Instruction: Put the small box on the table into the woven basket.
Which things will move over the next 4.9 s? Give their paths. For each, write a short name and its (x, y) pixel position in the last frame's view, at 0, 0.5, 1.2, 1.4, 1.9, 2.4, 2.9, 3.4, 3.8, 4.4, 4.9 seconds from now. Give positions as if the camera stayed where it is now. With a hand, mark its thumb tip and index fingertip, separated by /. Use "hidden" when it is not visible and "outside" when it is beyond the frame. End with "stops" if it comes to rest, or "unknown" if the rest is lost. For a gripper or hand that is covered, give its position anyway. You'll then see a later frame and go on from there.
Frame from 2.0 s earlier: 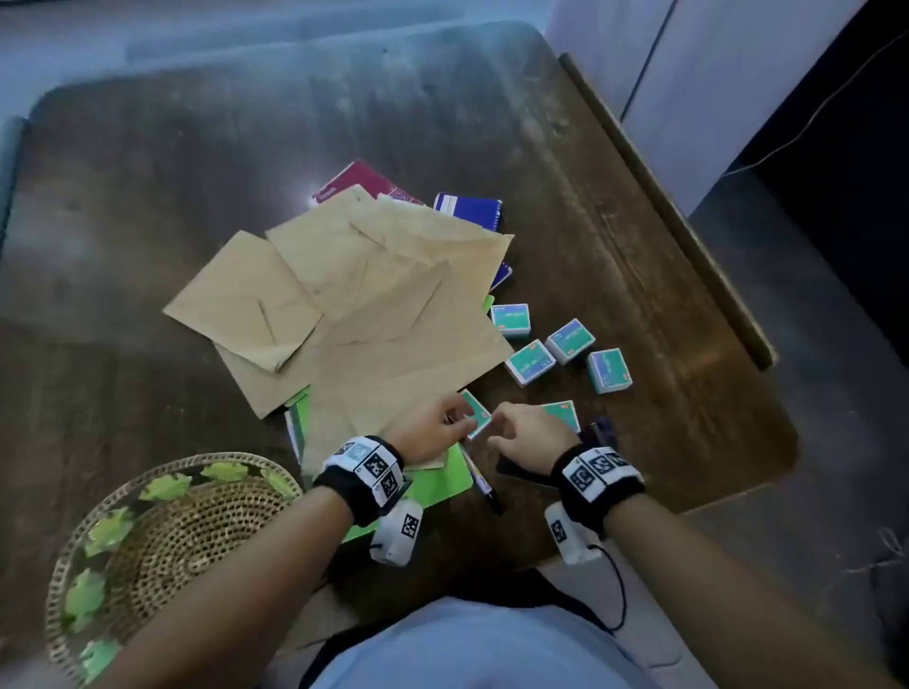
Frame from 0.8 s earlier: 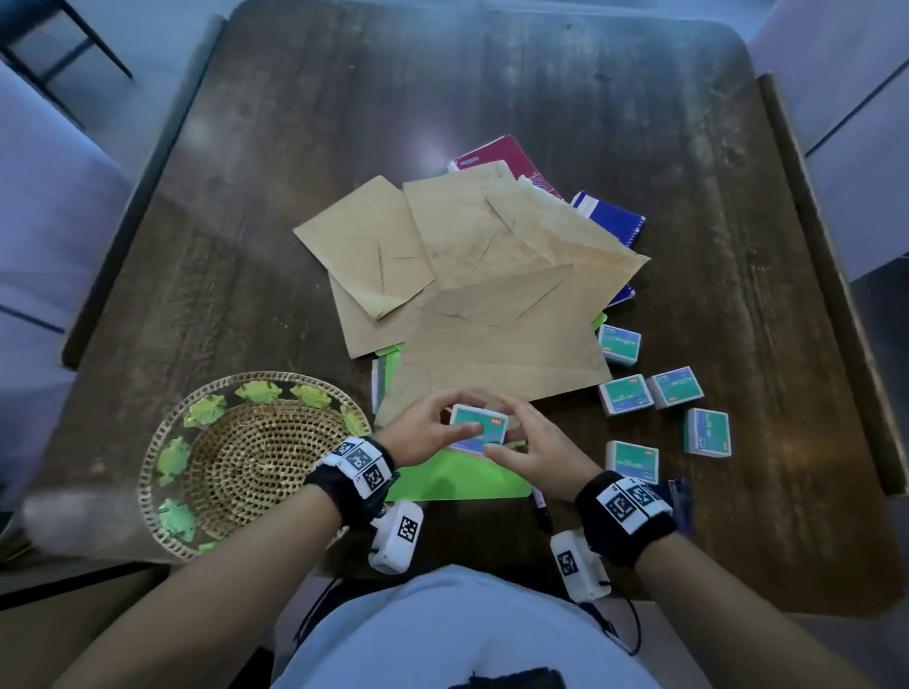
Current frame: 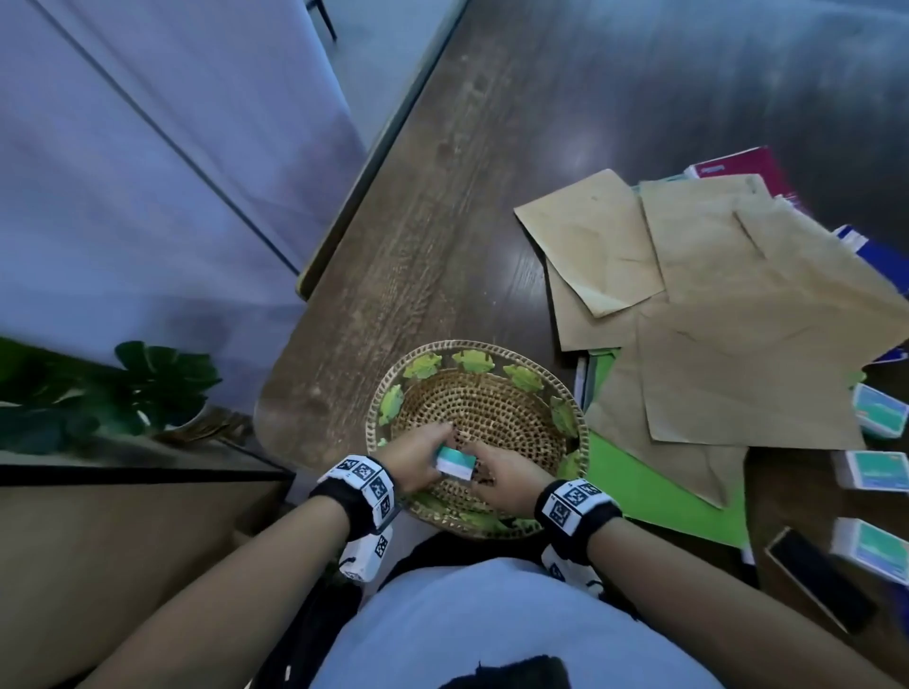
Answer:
small green and blue box: (456, 463) (448, 475) (458, 457) (460, 458) (475, 462) (472, 460) (466, 457) (460, 454) stops
small green and blue box: (873, 470) (873, 470) (873, 470) (873, 470) (873, 470) (873, 470) (873, 470) (873, 470) (878, 470) (857, 482) (859, 491)
left hand: (443, 469)/(448, 453) (429, 471)/(440, 462) (440, 461)/(452, 446) (451, 467)/(464, 438) (466, 460)/(481, 451) (465, 464)/(483, 448) (531, 469)/(548, 425) (742, 476)/(748, 443) (907, 498)/(882, 465) (891, 508)/(859, 449) (858, 503)/(859, 473)
right hand: (470, 486)/(462, 451) (469, 504)/(461, 458) (474, 492)/(475, 441) (484, 486)/(486, 438) (514, 485)/(517, 450) (515, 480)/(519, 445) (533, 465)/(537, 426) (781, 475)/(774, 464) outside (901, 516)/(905, 474) (906, 516)/outside

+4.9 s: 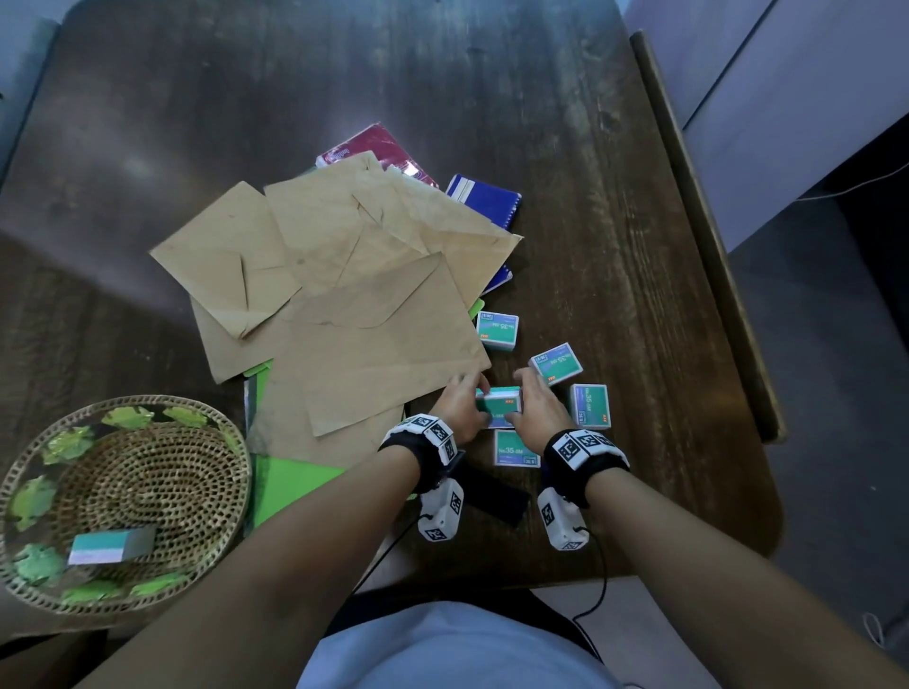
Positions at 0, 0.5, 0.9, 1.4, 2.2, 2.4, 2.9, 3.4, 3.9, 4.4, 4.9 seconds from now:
small green and blue box: (498, 403) (363, 401) (192, 450) (126, 510) (125, 520) (124, 519) (115, 520) (106, 522) stops
small green and blue box: (516, 448) (516, 448) (516, 448) (516, 448) (516, 448) (516, 448) (516, 448) (509, 447) (516, 450) (488, 421) (296, 431)
left hand: (487, 417)/(484, 391) (350, 422)/(346, 400) (163, 476)/(174, 446) (87, 535)/(109, 503) (73, 579)/(102, 513) (110, 555)/(127, 478) (286, 469)/(299, 435) (484, 458)/(484, 433) (510, 447)/(503, 427) (484, 442)/(468, 419) (287, 467)/(279, 424)
right hand: (512, 414)/(513, 378) (375, 417)/(370, 398) (178, 470)/(183, 444) (116, 530)/(124, 506) (103, 566)/(112, 500) (113, 543)/(136, 480) (300, 465)/(305, 450) (509, 456)/(508, 423) (525, 460)/(522, 429) (483, 448)/(502, 395) (271, 471)/(298, 422)

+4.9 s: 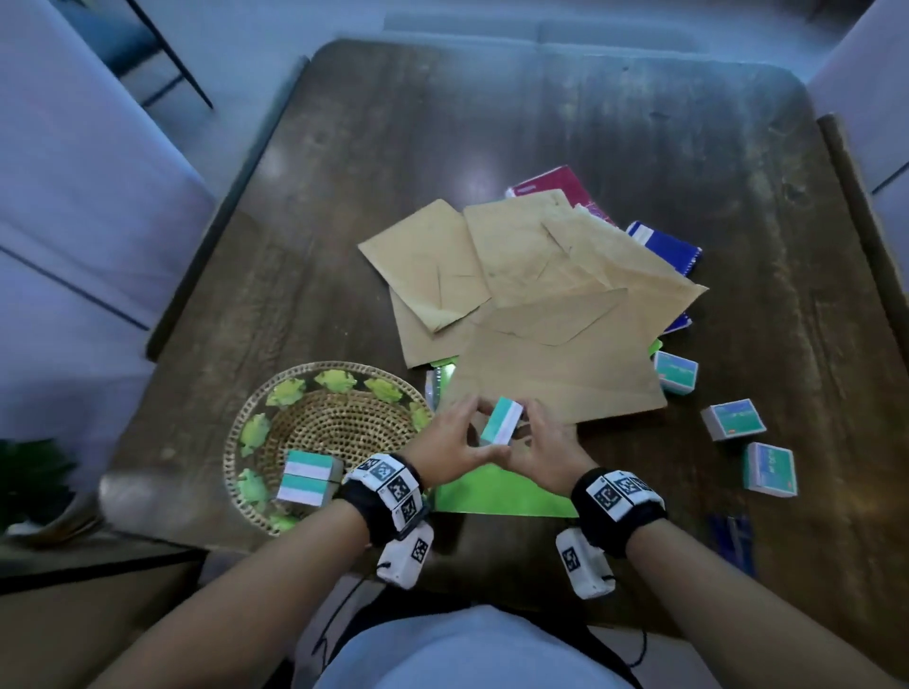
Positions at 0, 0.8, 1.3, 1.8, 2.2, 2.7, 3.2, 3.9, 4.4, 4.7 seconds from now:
small green and blue box: (500, 423) (338, 482) stops
small green and blue box: (733, 419) (733, 419) (733, 419) (733, 419) (733, 419) (733, 419) (728, 418) (694, 436) (588, 438) (483, 433)
left hand: (511, 452)/(497, 413) (315, 502)/(334, 455) (322, 506)/(330, 462) (323, 506)/(328, 461) (369, 489)/(382, 424) (582, 468)/(580, 453) (688, 470)/(675, 462) (700, 447)/(676, 399) (598, 453)/(593, 428) (494, 451)/(477, 432)
right hand: (487, 453)/(506, 415) (342, 514)/(350, 465) (334, 516)/(345, 461) (334, 511)/(350, 451) (369, 489)/(383, 426) (621, 451)/(618, 441) (737, 422)/(757, 387) (711, 446)/(720, 424) (603, 457)/(596, 416) (477, 476)/(494, 405)

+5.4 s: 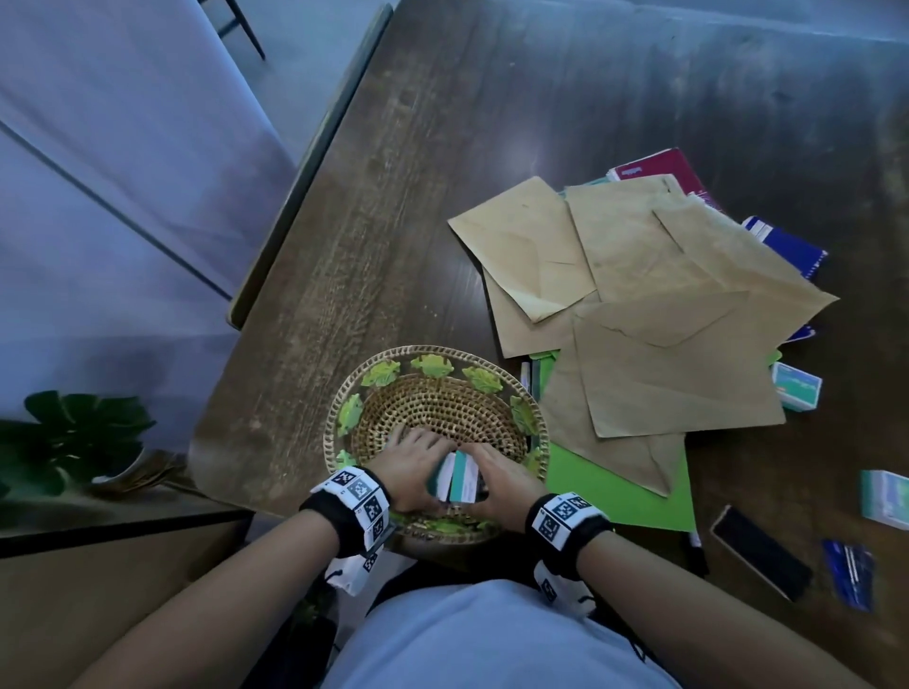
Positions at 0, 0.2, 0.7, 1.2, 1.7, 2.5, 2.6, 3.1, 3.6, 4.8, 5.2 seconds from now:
small green and blue box: (886, 499) (886, 499) (886, 499) (886, 499) (886, 499) (881, 487) (879, 486) (812, 457) (560, 441) (414, 469) (427, 470)
left hand: (449, 503)/(455, 439) (439, 496)/(451, 444) (435, 499)/(447, 448) (481, 456)/(493, 424) (740, 455)/(715, 444) (867, 483)/(878, 463) (866, 490)/(895, 457) (810, 470)/(816, 432) (554, 464)/(559, 414) (398, 483)/(412, 443) (434, 494)/(435, 430)
right hand: (454, 502)/(460, 442) (461, 508)/(460, 451) (456, 509)/(462, 457) (482, 483)/(494, 419) (727, 468)/(713, 455) (871, 508)/(907, 496) (872, 513)/(891, 488) (809, 478)/(818, 435) (560, 466)/(566, 428) (418, 491)/(429, 449) (420, 501)/(442, 432)

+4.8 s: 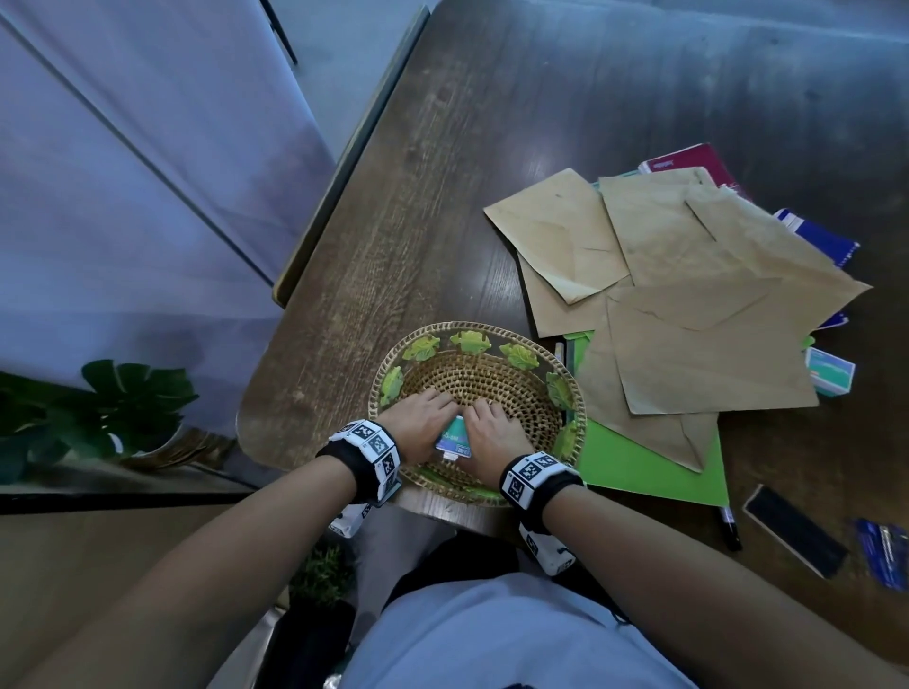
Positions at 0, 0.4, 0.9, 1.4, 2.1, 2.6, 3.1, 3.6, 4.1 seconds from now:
small green and blue box: (829, 371) (829, 371) (829, 371) (833, 370) (820, 378) (863, 387) (703, 381) (524, 397) (500, 437)
left hand: (439, 448)/(452, 413) (476, 458)/(475, 401) (623, 430)/(625, 380) (828, 394)/(817, 351) (831, 382)/(829, 349) (882, 404)/(874, 362) (720, 410)/(705, 371) (538, 430)/(512, 386) (493, 454)/(507, 404)
right hand: (458, 457)/(468, 419) (461, 465)/(482, 402) (611, 422)/(626, 375) (851, 396)/(852, 383) (843, 394)/(846, 365) (891, 388)/(882, 364) (711, 399)/(714, 365) (525, 397)/(535, 379) (492, 425)/(501, 402)

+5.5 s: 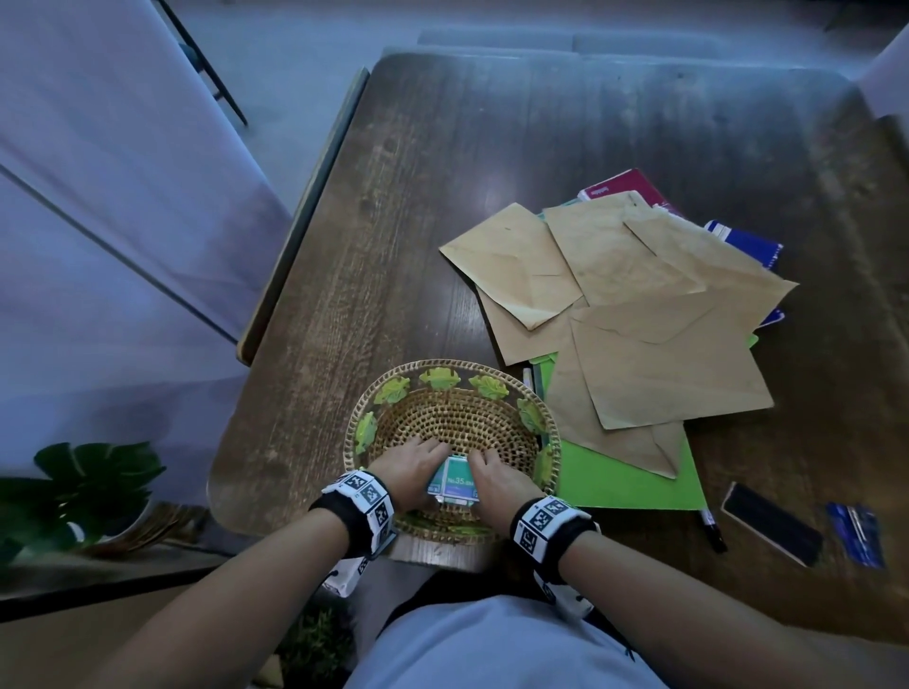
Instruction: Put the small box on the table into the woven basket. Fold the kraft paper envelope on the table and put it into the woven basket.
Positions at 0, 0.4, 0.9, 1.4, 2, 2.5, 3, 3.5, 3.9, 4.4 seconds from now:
small green and blue box: (457, 480) (463, 480) (486, 477) (486, 477) (486, 477) (486, 477) (486, 477) (486, 477) (486, 477) hidden
kraft paper envelope: (668, 361) (668, 361) (668, 361) (668, 361) (683, 369) (724, 387) (759, 391) (784, 469) stops
left hand: (437, 498)/(443, 461) (451, 506)/(448, 453) (544, 384)/(540, 386) (621, 350)/(593, 334) (665, 327)/(655, 309) (677, 341)/(681, 342) (700, 369)/(698, 371) (717, 451)/(714, 452) (695, 391)/(677, 399) (587, 350)/(566, 336)
right hand: (479, 503)/(473, 463) (468, 510)/(477, 463) (588, 402)/(588, 400) (743, 363)/(751, 350) (765, 358)/(752, 343) (825, 363)/(820, 353) (823, 401)/(809, 392) (847, 466)/(840, 469) (829, 412)/(829, 402) (679, 375)/(685, 366)

